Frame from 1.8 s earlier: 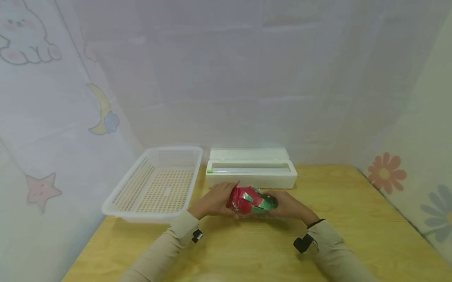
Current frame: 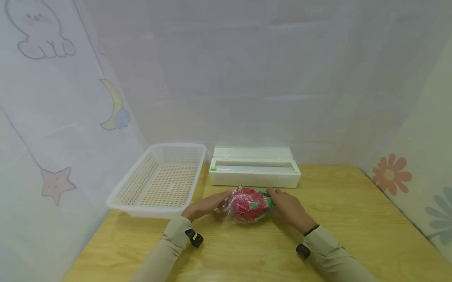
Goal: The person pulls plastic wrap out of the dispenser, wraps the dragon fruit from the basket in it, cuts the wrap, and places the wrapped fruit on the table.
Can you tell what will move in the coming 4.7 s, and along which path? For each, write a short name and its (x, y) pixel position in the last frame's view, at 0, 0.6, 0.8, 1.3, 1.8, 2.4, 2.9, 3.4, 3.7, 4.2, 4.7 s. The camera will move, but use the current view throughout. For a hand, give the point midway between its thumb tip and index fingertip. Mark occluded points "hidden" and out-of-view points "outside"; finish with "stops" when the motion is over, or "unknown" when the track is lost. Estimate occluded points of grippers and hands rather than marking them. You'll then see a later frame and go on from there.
clear plastic wrap sheet: (248, 205) (249, 205) (249, 204) (250, 203) (250, 204) (250, 205) (253, 204) (254, 204) (253, 202) (254, 199) (253, 198)
left hand: (239, 197) (225, 214) (230, 203) (233, 198) (230, 195) (237, 189) (248, 201) (246, 201) stops

